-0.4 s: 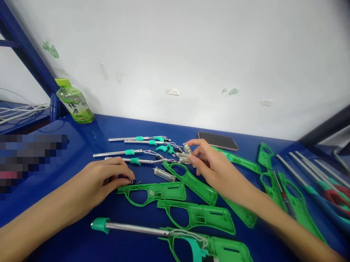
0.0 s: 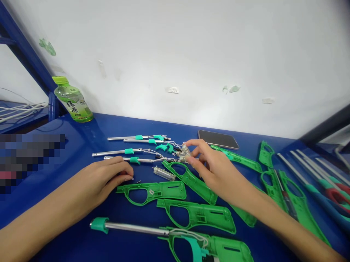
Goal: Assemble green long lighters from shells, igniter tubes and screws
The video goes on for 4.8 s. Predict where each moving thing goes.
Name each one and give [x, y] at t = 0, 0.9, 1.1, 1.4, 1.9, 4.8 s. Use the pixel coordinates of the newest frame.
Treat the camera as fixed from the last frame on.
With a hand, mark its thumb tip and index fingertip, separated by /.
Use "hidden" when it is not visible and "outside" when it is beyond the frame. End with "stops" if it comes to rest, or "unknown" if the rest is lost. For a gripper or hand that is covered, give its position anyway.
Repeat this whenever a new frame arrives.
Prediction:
clear gas cartridge: [186, 151] [184, 156] [184, 157] [184, 158] [183, 168] [219, 179]
clear gas cartridge: [164, 173] [164, 173] [164, 173] [164, 173] [164, 173] [166, 149]
left hand: [132, 173]/[131, 180] [137, 173]/[136, 174] [138, 175]/[139, 174] [135, 173]/[132, 178] [119, 169]/[112, 172] [119, 166]/[116, 166]
right hand: [187, 157]/[183, 149] [185, 161]/[179, 153] [184, 162]/[179, 153] [181, 166]/[177, 153] [178, 166]/[174, 166] [157, 151]/[158, 151]

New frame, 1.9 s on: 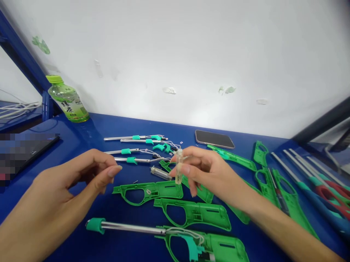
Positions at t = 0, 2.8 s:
clear gas cartridge: [179, 167] [214, 177]
clear gas cartridge: [160, 173] [163, 148]
left hand: [116, 169]/[109, 173] [115, 165]/[112, 166]
right hand: [175, 166]/[170, 165] [154, 151]/[155, 151]

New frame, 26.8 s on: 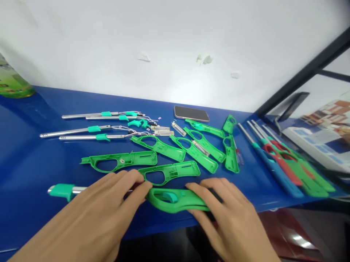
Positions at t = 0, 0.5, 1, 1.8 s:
green lighter body with igniter tube: [161, 199] [158, 195] [163, 199] [173, 195]
green lighter cover shell: [180, 199] [174, 189] [177, 193] [188, 191]
left hand: [110, 208]/[149, 186] [141, 202]/[150, 181] [148, 201]/[152, 193] [150, 198]/[168, 180]

